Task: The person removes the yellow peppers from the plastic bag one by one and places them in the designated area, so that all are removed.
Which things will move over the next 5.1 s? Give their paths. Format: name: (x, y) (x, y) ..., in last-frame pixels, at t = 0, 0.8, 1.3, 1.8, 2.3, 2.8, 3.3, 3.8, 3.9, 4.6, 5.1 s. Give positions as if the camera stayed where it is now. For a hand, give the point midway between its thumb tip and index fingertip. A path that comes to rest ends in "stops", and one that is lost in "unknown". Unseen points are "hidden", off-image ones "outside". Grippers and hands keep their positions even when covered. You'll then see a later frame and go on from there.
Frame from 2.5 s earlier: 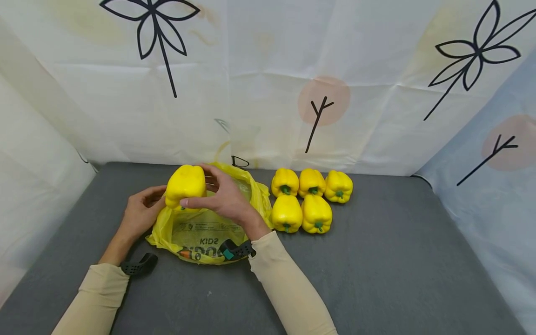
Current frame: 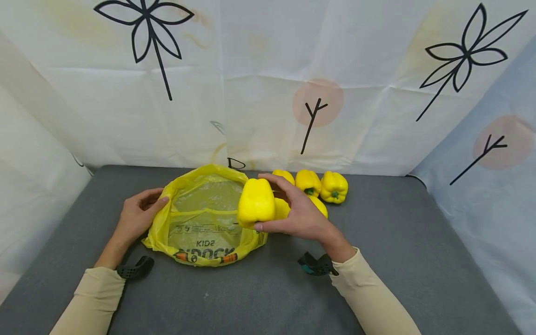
yellow bell pepper: (256, 202) (281, 211) (293, 214) (307, 207) (326, 197) (344, 192) (347, 191) (352, 198) (353, 198) (349, 209) (345, 213)
right hand: (256, 201) (280, 210) (291, 214) (307, 205) (326, 197) (343, 191) (347, 190) (352, 195) (353, 196) (349, 205) (346, 210)

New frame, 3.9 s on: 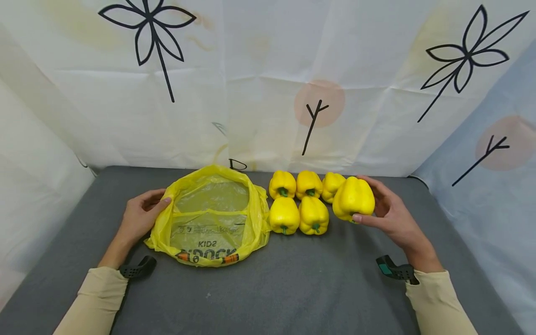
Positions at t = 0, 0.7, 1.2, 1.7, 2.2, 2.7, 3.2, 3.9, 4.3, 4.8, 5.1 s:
yellow bell pepper: (354, 199) (350, 210) (347, 214) (346, 216) stops
right hand: (354, 197) (351, 206) (347, 211) (346, 213) stops

